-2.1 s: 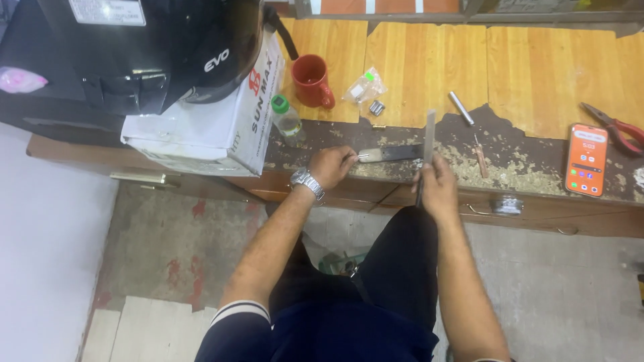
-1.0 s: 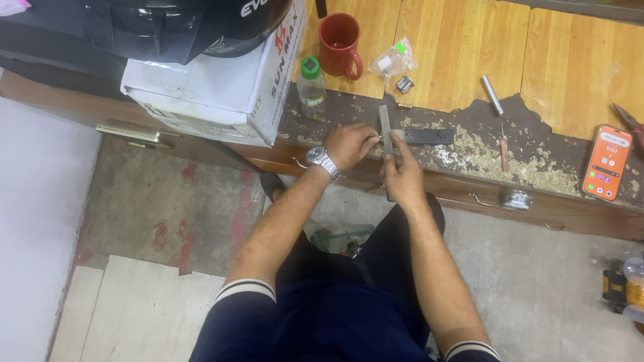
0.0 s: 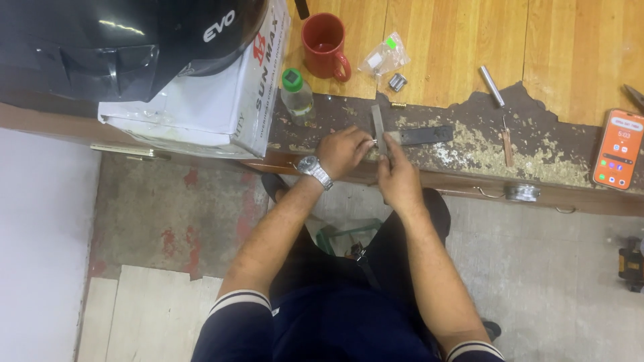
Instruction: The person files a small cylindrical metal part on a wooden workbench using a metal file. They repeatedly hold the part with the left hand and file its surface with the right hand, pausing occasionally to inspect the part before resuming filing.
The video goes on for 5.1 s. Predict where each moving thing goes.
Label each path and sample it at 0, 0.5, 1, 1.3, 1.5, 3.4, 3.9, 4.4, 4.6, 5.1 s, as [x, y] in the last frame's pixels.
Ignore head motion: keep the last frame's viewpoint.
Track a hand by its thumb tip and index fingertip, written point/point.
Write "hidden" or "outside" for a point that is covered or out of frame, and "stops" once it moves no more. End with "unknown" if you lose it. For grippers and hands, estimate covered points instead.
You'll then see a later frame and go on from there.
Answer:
flat metal file with dark handle: [381, 147] [384, 149] [387, 147] [400, 151] [423, 155] [418, 136] [423, 137] [414, 135] [408, 135] [410, 140]
small cylindrical metal part: [373, 143] [367, 140] [373, 140] [375, 136] [378, 139] [401, 146] [401, 146] [401, 146] [401, 146] [389, 144]
right hand: [382, 163]/[384, 138] [386, 159]/[387, 137] [388, 159]/[389, 137] [395, 160]/[404, 143] [412, 158]/[416, 152] [409, 156]/[411, 147] [414, 157]/[418, 146] [407, 152]/[411, 143] [403, 143]/[409, 137] [401, 148]/[410, 141]

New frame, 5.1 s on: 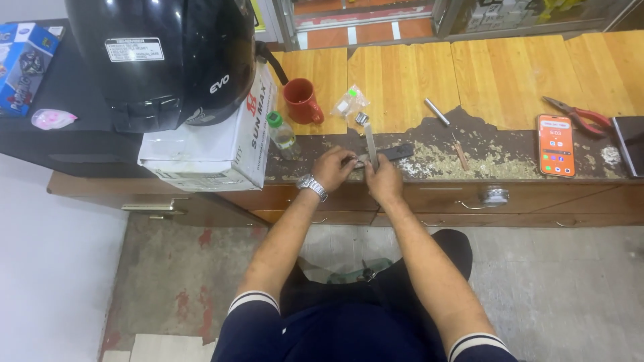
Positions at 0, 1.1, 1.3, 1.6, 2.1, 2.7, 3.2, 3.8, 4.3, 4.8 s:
flat metal file with dark handle: [373, 158] [365, 171] [365, 174] [367, 173] [369, 174] [370, 179] [365, 179] [370, 181] [380, 186] [402, 174]
right hand: [367, 164]/[375, 160] [365, 182]/[365, 162] [368, 180]/[369, 162] [369, 182]/[372, 162] [370, 184]/[372, 164] [372, 189]/[374, 171] [368, 185]/[367, 170] [374, 188]/[371, 172] [384, 193]/[375, 176] [402, 173]/[392, 167]

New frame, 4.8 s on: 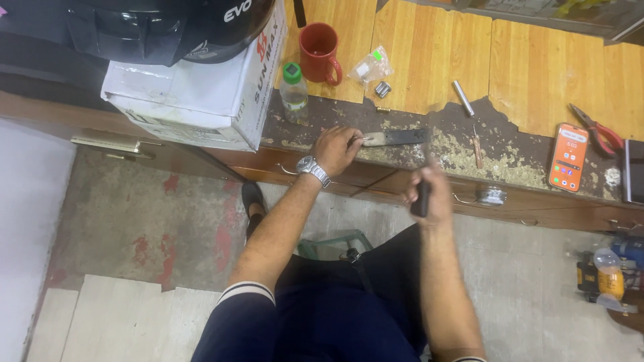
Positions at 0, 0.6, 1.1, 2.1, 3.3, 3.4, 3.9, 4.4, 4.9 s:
flat metal file with dark handle: [427, 166] [461, 140] [374, 157] [372, 159] [375, 159] [373, 158] [370, 147] stops
right hand: [427, 165]/[415, 156] [452, 139]/[434, 151] [375, 170]/[381, 152] [376, 171]/[377, 152] [377, 175]/[380, 153] [376, 173]/[377, 152] [372, 161]/[373, 143] stops

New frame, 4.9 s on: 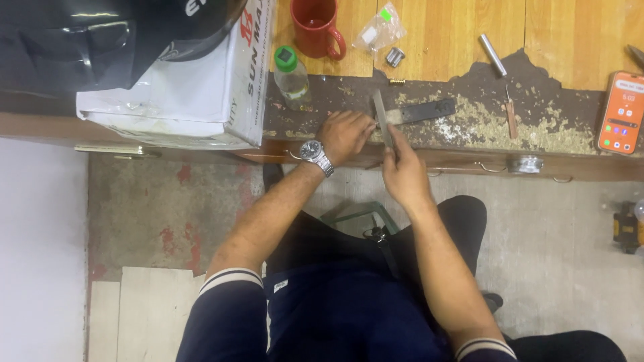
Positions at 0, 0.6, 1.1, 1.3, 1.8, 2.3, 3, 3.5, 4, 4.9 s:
flat metal file with dark handle: [386, 136] [385, 141] [380, 119] [390, 140] [384, 123] [387, 132] [377, 119] [389, 112] [391, 133] [390, 136]
right hand: [387, 150]/[388, 126] [389, 157]/[389, 132] [384, 143]/[385, 118] [389, 158]/[390, 133] [385, 144]/[383, 120] [387, 146]/[388, 123] [384, 142]/[384, 118] [395, 130]/[397, 103] [394, 150]/[395, 128] [393, 153]/[393, 129]

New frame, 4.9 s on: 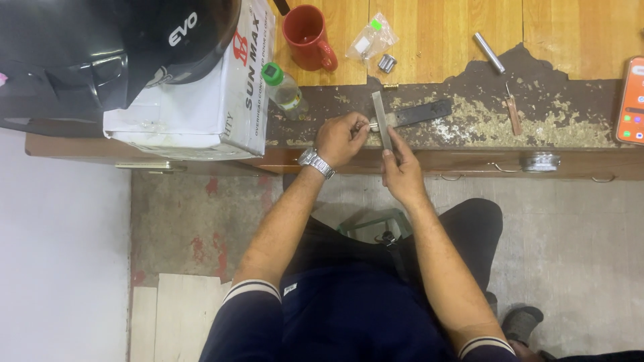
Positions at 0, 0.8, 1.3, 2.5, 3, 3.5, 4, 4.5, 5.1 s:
flat metal file with dark handle: [385, 137] [386, 136] [379, 135] [379, 137] [382, 140] [369, 114] [370, 113] [371, 120] [379, 129]
right hand: [389, 153]/[389, 130] [388, 150]/[388, 125] [384, 150]/[384, 127] [387, 152]/[386, 131] [389, 155]/[388, 135] [373, 127]/[373, 104] [377, 125]/[375, 102] [374, 136]/[372, 113] [385, 143]/[384, 119]

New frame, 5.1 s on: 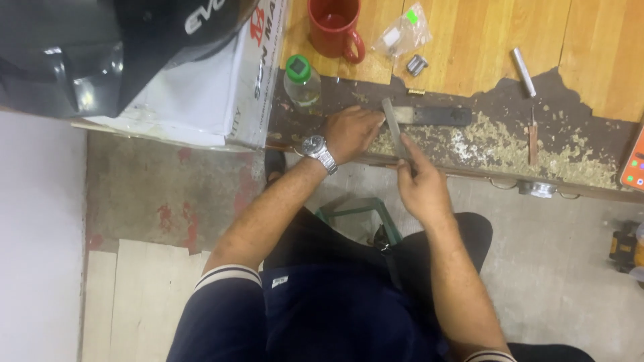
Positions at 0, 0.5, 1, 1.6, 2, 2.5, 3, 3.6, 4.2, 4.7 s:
flat metal file with dark handle: [399, 145] [389, 111] [384, 113] [392, 135] [392, 133] [387, 121] [389, 126] [391, 126] [393, 132] [389, 109]
right hand: [404, 161]/[405, 134] [390, 135]/[390, 106] [385, 136]/[384, 105] [397, 156]/[396, 126] [395, 152]/[394, 123] [393, 149]/[393, 121] [394, 148]/[392, 117] [393, 144]/[393, 115] [394, 146]/[395, 122] [393, 138]/[392, 111]

